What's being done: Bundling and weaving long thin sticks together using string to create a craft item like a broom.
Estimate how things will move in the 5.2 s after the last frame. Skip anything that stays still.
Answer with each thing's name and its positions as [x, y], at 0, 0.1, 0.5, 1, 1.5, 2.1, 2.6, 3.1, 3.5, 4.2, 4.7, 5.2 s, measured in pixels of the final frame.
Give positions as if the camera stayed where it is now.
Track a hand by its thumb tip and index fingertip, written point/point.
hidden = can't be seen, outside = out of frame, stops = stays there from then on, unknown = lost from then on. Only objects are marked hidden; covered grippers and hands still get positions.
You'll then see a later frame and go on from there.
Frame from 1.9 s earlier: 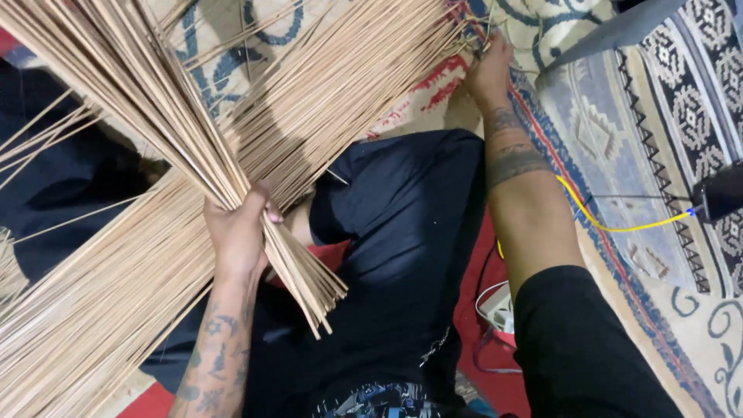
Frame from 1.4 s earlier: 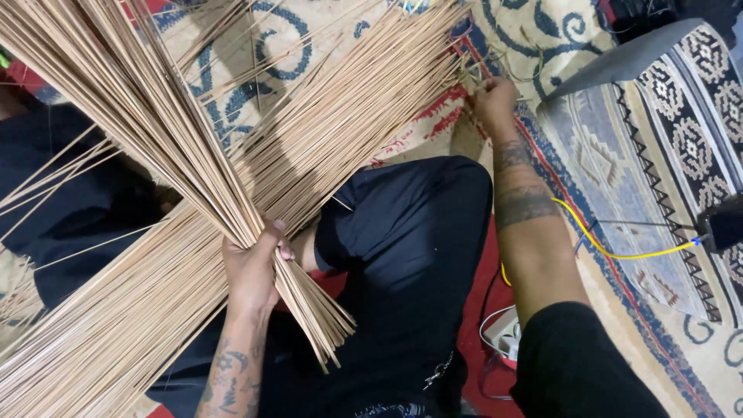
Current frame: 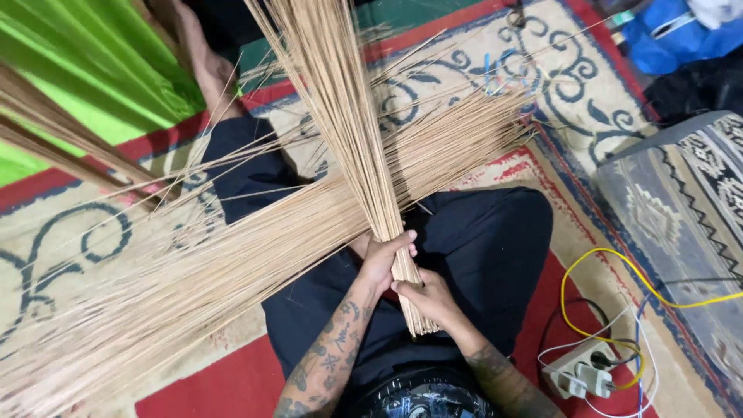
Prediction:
bundle of thin sticks: [342, 104] [342, 114] [397, 102] [337, 84] [154, 246] [208, 249] [184, 241] [239, 264] [259, 270] [237, 250] [191, 194] [158, 301]
yellow raffia string: hidden hidden hidden hidden hidden [489, 255] [481, 224] [515, 240] [495, 209] [439, 234] [454, 244] [421, 231]
left hand: [415, 232]/[405, 226] [412, 228]/[403, 229] [434, 252]/[428, 237] [425, 269]/[416, 247] [356, 270]/[323, 261] [389, 256]/[393, 246] [366, 263]/[362, 241] [395, 255]/[395, 250] [418, 266]/[415, 272] [394, 281]/[397, 271] [350, 241]/[346, 249] [293, 296]/[291, 289]
right hand: [392, 285]/[400, 287] [393, 287]/[399, 289] [403, 296]/[404, 280] [420, 264]/[424, 255] [402, 268]/[406, 256] [420, 276]/[411, 253] [525, 208]/[525, 214] [499, 219]/[460, 214] [486, 263]/[463, 245] [449, 292]/[457, 283] [440, 282]/[445, 274] [432, 280]/[434, 266]

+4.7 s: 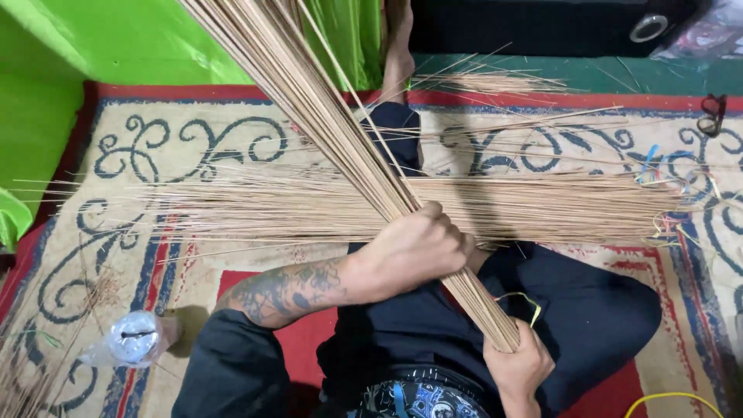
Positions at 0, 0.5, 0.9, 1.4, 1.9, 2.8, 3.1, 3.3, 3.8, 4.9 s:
bundle of thin sticks: [342, 145] [275, 213] [315, 215] [312, 207] [310, 200] [336, 214] [335, 218] [337, 216] [359, 219] [365, 218]
yellow raffia string: [529, 301] [501, 274] [512, 268] [533, 268] [529, 267] [536, 264] outside [732, 395] [647, 321] [523, 329]
left hand: [446, 236]/[439, 240] [367, 264]/[368, 259] [333, 186]/[328, 141] [197, 173]/[159, 146] [194, 164]/[186, 163] [467, 294]/[494, 274] [451, 290]/[463, 266] [451, 291]/[466, 264] [476, 293]/[485, 289] [493, 295]/[507, 274]
right hand: [498, 329]/[507, 324] [490, 323]/[499, 312] [499, 326]/[506, 310] [518, 329]/[523, 310] [517, 329]/[524, 313] [509, 316]/[517, 285] [706, 361]/[729, 333] outside outside/[711, 325] [526, 358]/[524, 357]

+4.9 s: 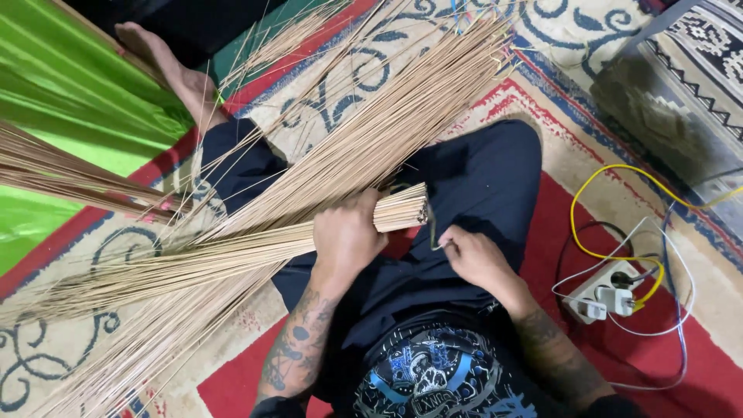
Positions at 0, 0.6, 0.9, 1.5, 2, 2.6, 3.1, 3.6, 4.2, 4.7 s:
bundle of thin sticks: [215, 258] [211, 252] [214, 252] [213, 251] [206, 251] [199, 251] [189, 253] [211, 254] [215, 252] [204, 256]
yellow raffia string: [432, 229] [396, 241] [408, 190] [418, 222] [434, 228] [437, 218] [379, 240] [391, 242] [405, 244] [409, 232]
left hand: [380, 227]/[377, 203] [383, 235]/[394, 205] [384, 230]/[401, 208] [384, 217]/[388, 213] [379, 203]/[382, 202] [375, 202]/[377, 203] [367, 205]/[369, 204] [385, 229]/[385, 223] [395, 236]/[392, 243] [382, 222]/[380, 230]
right hand: [448, 249]/[447, 249] [416, 201]/[407, 199] [402, 202]/[399, 195] [423, 217]/[442, 193] [438, 233]/[393, 244] [462, 217]/[419, 233] [387, 274]/[386, 291] [391, 239]/[406, 250] [411, 188]/[414, 202] [446, 219]/[416, 255]

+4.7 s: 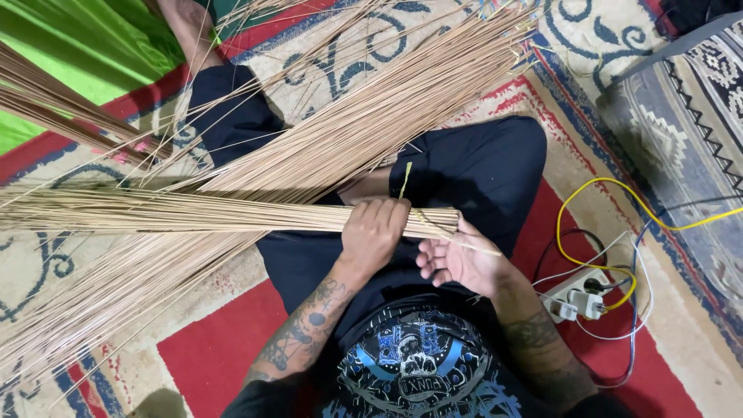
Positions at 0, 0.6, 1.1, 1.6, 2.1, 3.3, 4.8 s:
bundle of thin sticks: [215, 212] [217, 211] [216, 213] [222, 217] [220, 219] [201, 223] [214, 220]
yellow raffia string: [424, 221] [417, 214] [403, 191] [408, 201] [399, 224] [416, 226] [425, 243]
left hand: [405, 206]/[398, 215] [401, 202]/[400, 207] [398, 214]/[400, 215] [405, 233]/[414, 216] [399, 242]/[395, 219] [404, 243]/[403, 242] [410, 257]/[419, 249]
right hand: [459, 214]/[423, 245] [432, 242]/[417, 263] [419, 224]/[418, 242] [424, 199]/[423, 214] [417, 224]/[407, 209] [413, 243]/[409, 242] [417, 255]/[423, 256]

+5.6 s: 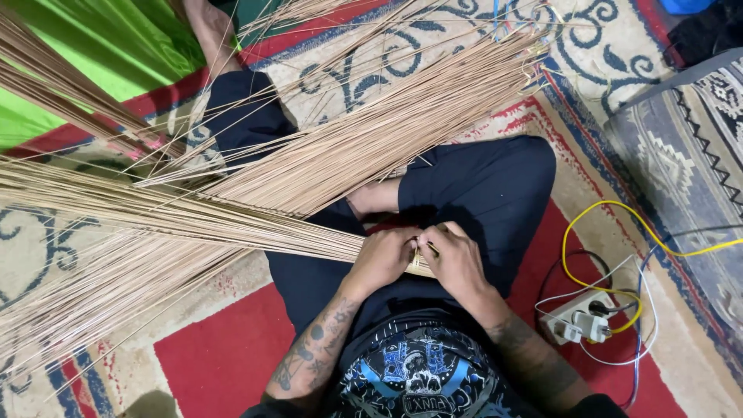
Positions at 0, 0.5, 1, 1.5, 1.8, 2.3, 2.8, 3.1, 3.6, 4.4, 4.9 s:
bundle of thin sticks: [215, 221] [232, 216] [239, 212] [256, 177] [262, 175] [291, 146] [279, 165] [286, 163] [274, 168] [243, 176] [255, 163]
yellow raffia string: [420, 253] [425, 249] [438, 230] [435, 203] [427, 191] [397, 173] [392, 183] [398, 182] [398, 183] [391, 199] [386, 175]
left hand: [413, 243]/[420, 242] [422, 242]/[421, 242] [432, 268]/[424, 271] [403, 153]/[366, 81] [354, 79]/[331, 80] [357, 82]/[335, 108] [375, 176]/[347, 137] [370, 183]/[369, 132] [353, 127]/[339, 107] [237, 213]/[227, 153] [230, 213]/[237, 155]
right hand: [424, 245]/[426, 244] [438, 234]/[434, 240] [458, 205]/[454, 203] [462, 194]/[457, 186] [420, 219]/[409, 219] [400, 135]/[397, 156] [404, 151]/[404, 163] [411, 149]/[407, 162] [414, 151]/[413, 164] [379, 160]/[366, 173] [376, 138]/[358, 147]

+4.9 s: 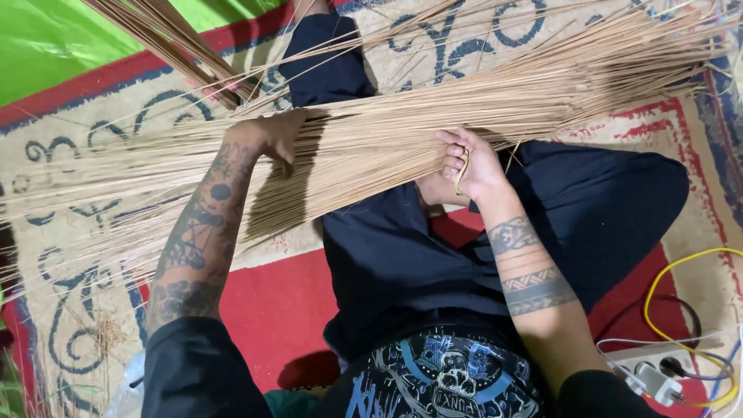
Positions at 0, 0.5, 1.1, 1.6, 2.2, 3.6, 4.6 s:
bundle of thin sticks: [325, 134] [322, 117] [320, 112] [322, 109] [315, 99] [240, 69] [254, 78]
yellow raffia string: [462, 170] [463, 169] [465, 168] [466, 168] [465, 176] [464, 232] [443, 148]
left hand: [293, 183]/[309, 120] [294, 143]/[302, 105] [271, 136]/[289, 100] [283, 125]/[292, 110] [279, 115]/[284, 96] [122, 107]/[150, 111] [188, 164]/[167, 129]
right hand: [461, 126]/[438, 132] [463, 120]/[440, 128] [466, 120]/[443, 126] [466, 121]/[444, 126] [458, 130]/[439, 137] [462, 215]/[440, 186] [426, 160]/[420, 97]

